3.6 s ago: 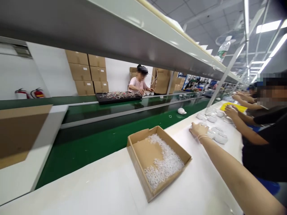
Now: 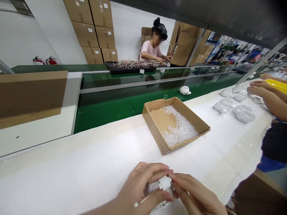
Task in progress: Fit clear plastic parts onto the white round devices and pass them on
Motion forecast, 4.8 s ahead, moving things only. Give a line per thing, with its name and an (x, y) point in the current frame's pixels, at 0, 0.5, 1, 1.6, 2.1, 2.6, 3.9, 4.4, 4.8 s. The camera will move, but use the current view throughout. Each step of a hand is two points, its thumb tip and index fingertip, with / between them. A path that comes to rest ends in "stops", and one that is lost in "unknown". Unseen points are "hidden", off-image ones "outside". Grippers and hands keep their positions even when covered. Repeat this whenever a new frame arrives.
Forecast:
white round device with wires: (161, 191) (161, 192) (162, 192) (163, 193) (163, 193) (161, 186) (153, 169) (154, 167) (152, 164)
left hand: (171, 198)/(172, 174) (172, 193)/(173, 177) (171, 196)/(172, 171) (177, 194)/(173, 180) (182, 207)/(176, 183) (170, 187)/(167, 175) (153, 161)/(163, 147) (155, 159)/(162, 145) (159, 160)/(160, 144)

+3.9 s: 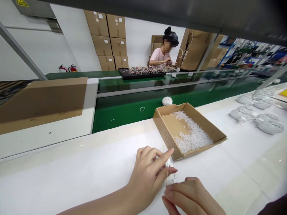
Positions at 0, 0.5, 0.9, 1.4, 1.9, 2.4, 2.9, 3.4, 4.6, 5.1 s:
white round device with wires: (167, 172) (168, 171) (166, 167) (167, 171) (167, 173) (172, 181) (173, 181) (174, 181) hidden hidden
white round device with wires: (167, 102) (167, 102) (167, 102) (167, 102) (167, 102) (167, 102) (167, 102) (167, 102) (118, 111) (175, 185)
left hand: (166, 164)/(176, 151) (168, 162)/(175, 149) (173, 163)/(173, 148) (171, 164)/(176, 153) (169, 177)/(178, 157) (181, 183)/(178, 153) (179, 185)/(181, 156) (184, 189)/(183, 160) (125, 114)/(121, 105) (158, 182)/(144, 154)

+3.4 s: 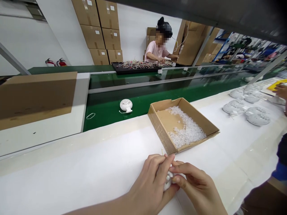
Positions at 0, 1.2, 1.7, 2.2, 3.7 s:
white round device with wires: (126, 106) (109, 108) (156, 183) (171, 187) (166, 184)
left hand: (177, 185)/(176, 156) (118, 111)/(113, 102) (150, 181)/(135, 153) (175, 208)/(175, 180) (170, 190)/(175, 181)

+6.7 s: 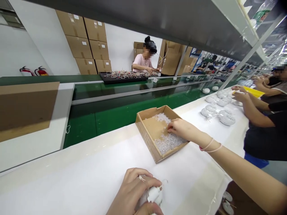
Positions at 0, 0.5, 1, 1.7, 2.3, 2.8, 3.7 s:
left hand: (162, 210)/(160, 187) (155, 196)/(158, 181) (160, 202)/(160, 185) (163, 202)/(155, 197) (157, 199)/(160, 182) (160, 197)/(161, 189) (155, 199)/(160, 185)
right hand: (167, 127)/(169, 128) (166, 125)/(166, 127) (144, 176)/(140, 182) (152, 195)/(148, 196) (157, 195)/(152, 189) (157, 200)/(148, 189) (158, 201)/(149, 192)

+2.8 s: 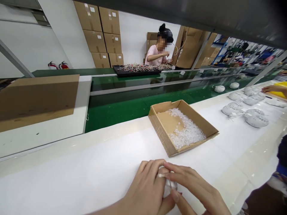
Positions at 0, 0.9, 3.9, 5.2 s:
white round device with wires: hidden hidden (162, 180) (165, 187)
left hand: (172, 188)/(174, 180) (168, 188)/(174, 177) (167, 184)/(168, 175) (169, 188)/(163, 184)
right hand: (170, 190)/(163, 178) (172, 191)/(163, 180) (172, 126)/(174, 125) (173, 171)/(162, 174)

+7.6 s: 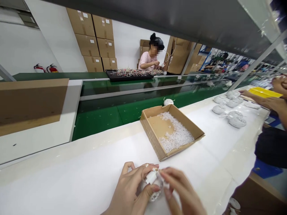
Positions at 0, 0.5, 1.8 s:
white round device with wires: (152, 185) (150, 183) (148, 190)
left hand: (157, 183)/(158, 171) (149, 178)/(159, 165) (150, 175)/(161, 172)
right hand: (170, 185)/(163, 171) (171, 129)/(173, 127) (160, 181)/(158, 183)

